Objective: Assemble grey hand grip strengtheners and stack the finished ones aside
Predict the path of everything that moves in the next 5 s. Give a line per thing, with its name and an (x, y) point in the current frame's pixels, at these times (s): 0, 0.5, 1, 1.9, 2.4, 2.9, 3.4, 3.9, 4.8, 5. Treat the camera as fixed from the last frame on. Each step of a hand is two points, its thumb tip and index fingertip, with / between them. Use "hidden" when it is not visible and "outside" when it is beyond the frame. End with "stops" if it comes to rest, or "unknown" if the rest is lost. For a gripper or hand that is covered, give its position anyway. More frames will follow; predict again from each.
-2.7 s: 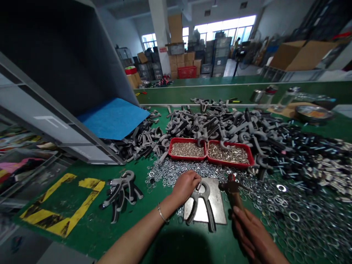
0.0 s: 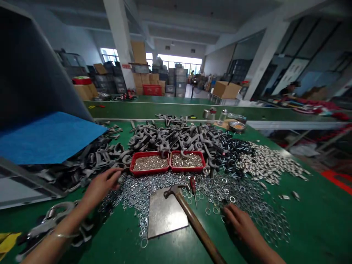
grey and black grip handle with spring slot: (117, 171) (108, 193) (92, 234) (131, 244) (141, 256) (145, 223) (156, 239) (144, 226) (153, 225) (152, 222)
small steel coil spring: hidden hidden (211, 184) (146, 233) (158, 226) (161, 218) (158, 217) (143, 211) (149, 214) (147, 214)

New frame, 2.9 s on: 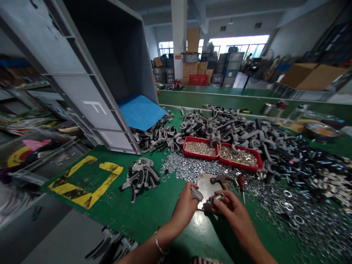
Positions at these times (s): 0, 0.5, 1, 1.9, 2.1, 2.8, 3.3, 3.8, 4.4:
grey and black grip handle with spring slot: (197, 195) (211, 212) (201, 197) (211, 199) (210, 197) (217, 197) (216, 195) (217, 196) (210, 202)
small steel coil spring: (218, 197) (216, 196) (200, 185) (206, 189) (205, 188) (214, 188) (211, 180) (212, 185) (206, 191)
black-knobbed adjustment screw: hidden hidden hidden hidden hidden hidden (236, 193) (229, 205) (216, 210)
left hand: (196, 201)/(197, 190) (218, 224)/(215, 208) (207, 189)/(208, 196) (219, 194)/(215, 191) (217, 190)/(215, 187) (229, 189)/(225, 197) (224, 182)/(224, 186) (224, 188)/(225, 188) (214, 196)/(212, 200)
right hand: (215, 199)/(215, 194) (212, 199)/(212, 197) (264, 219)/(262, 221) (220, 205)/(218, 203) (220, 209)/(215, 194) (285, 180)/(278, 177) (250, 197)/(244, 192) (233, 214)/(228, 205) (221, 207)/(217, 223)

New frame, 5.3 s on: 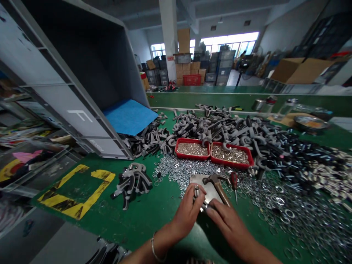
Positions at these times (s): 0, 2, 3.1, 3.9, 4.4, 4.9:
wooden-handled claw hammer: (220, 191) (245, 203) (247, 191) (221, 188) (246, 198) (246, 198)
grey and black grip handle with spring slot: (200, 201) (204, 188) (206, 191) (204, 189) (204, 193) (215, 188)
small steel coil spring: (196, 193) (214, 188) (214, 187) (213, 191) (213, 193) (224, 184)
black-knobbed adjustment screw: (207, 207) (205, 196) (206, 196) (207, 196) (206, 201) hidden
left hand: (201, 195)/(204, 196) (223, 155)/(220, 151) (212, 187)/(209, 181) (209, 204)/(204, 172) (175, 136)/(175, 134) (175, 120)/(172, 121)
right hand: (209, 209)/(208, 220) (248, 216)/(247, 213) (253, 205)/(247, 207) (231, 199)/(232, 206) (214, 196)/(212, 192) (224, 182)/(221, 180)

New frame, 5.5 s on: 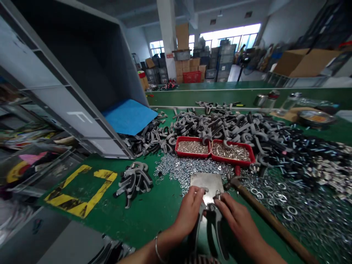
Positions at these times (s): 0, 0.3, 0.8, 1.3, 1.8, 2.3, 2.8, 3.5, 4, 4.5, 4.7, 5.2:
wooden-handled claw hammer: (250, 199) (250, 199) (250, 199) (250, 199) (250, 199) (250, 199) (244, 193) (236, 187) (242, 187) (218, 198) (229, 198) (242, 206)
grey and black grip handle with spring slot: (217, 214) (215, 222) (215, 228) (208, 211) (206, 201) (206, 201) (206, 201) (206, 201) (209, 201) (206, 203) (207, 201) (201, 194)
grey and black hooked grip handle: (200, 211) (200, 224) (204, 220) (197, 209) (199, 188) (199, 188) (199, 188) (199, 188) (204, 185) (203, 186) (202, 188) (206, 188)
small steel coil spring: (218, 197) (212, 202) (217, 211) (215, 194) (210, 189) (210, 189) (210, 189) (210, 189) (212, 191) hidden hidden hidden
left hand: (202, 190)/(204, 198) (204, 194)/(206, 205) (204, 208)/(208, 205) (212, 192)/(209, 193) (222, 149)/(221, 150) (219, 148)/(220, 149) (218, 152)/(218, 149) (203, 188)/(204, 187) (210, 201)/(210, 195) (205, 204)/(198, 180) (206, 203)/(198, 178) (208, 196)/(202, 178)
right hand: (215, 201)/(217, 207) (212, 209)/(211, 212) (214, 218)/(212, 224) (213, 198)/(212, 198) (222, 151)/(225, 150) (231, 145)/(228, 146) (217, 181)/(217, 186) (225, 184)/(227, 182) (245, 197)/(241, 194) (225, 205)/(227, 209) (231, 204)/(228, 210) (246, 205)/(245, 216)

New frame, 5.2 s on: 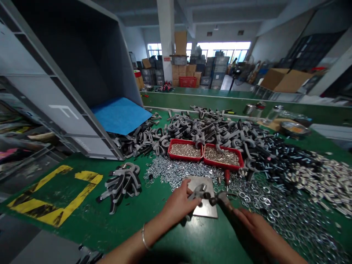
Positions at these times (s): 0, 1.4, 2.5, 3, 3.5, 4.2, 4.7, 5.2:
red-handled screwdriver: (227, 177) (222, 172) (208, 170) (212, 180) (206, 175) (208, 176) (199, 176) (206, 176)
grey and black hooked grip handle: (198, 192) (200, 196) (201, 199) (202, 201) (204, 211) (203, 202) (205, 209) (203, 202)
left hand: (200, 200)/(194, 182) (194, 202)/(193, 190) stops
right hand: (235, 208)/(234, 220) (219, 173)/(219, 173) (206, 166)/(202, 171) (206, 181)/(207, 182) (200, 176)/(197, 181) (203, 178)/(205, 180) (200, 172)/(195, 179) (201, 177)/(202, 178)

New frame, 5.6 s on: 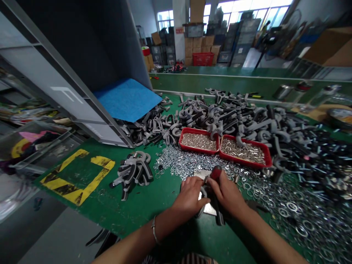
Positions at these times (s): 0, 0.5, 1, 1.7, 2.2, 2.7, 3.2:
red-handled screwdriver: (215, 175) (224, 173) (224, 173) (216, 177) (246, 182) (248, 180) hidden
left hand: (209, 200)/(207, 185) (210, 202)/(207, 188) (210, 201)/(207, 188) (209, 200)/(207, 186) (208, 197)/(207, 182) (197, 150)/(198, 150) (189, 139)/(188, 139)
right hand: (209, 180)/(214, 180) (220, 175)/(220, 177) (218, 176)/(218, 179) (211, 182)/(211, 183) (238, 185)/(234, 190) (251, 168)/(255, 169) (202, 144)/(202, 139)

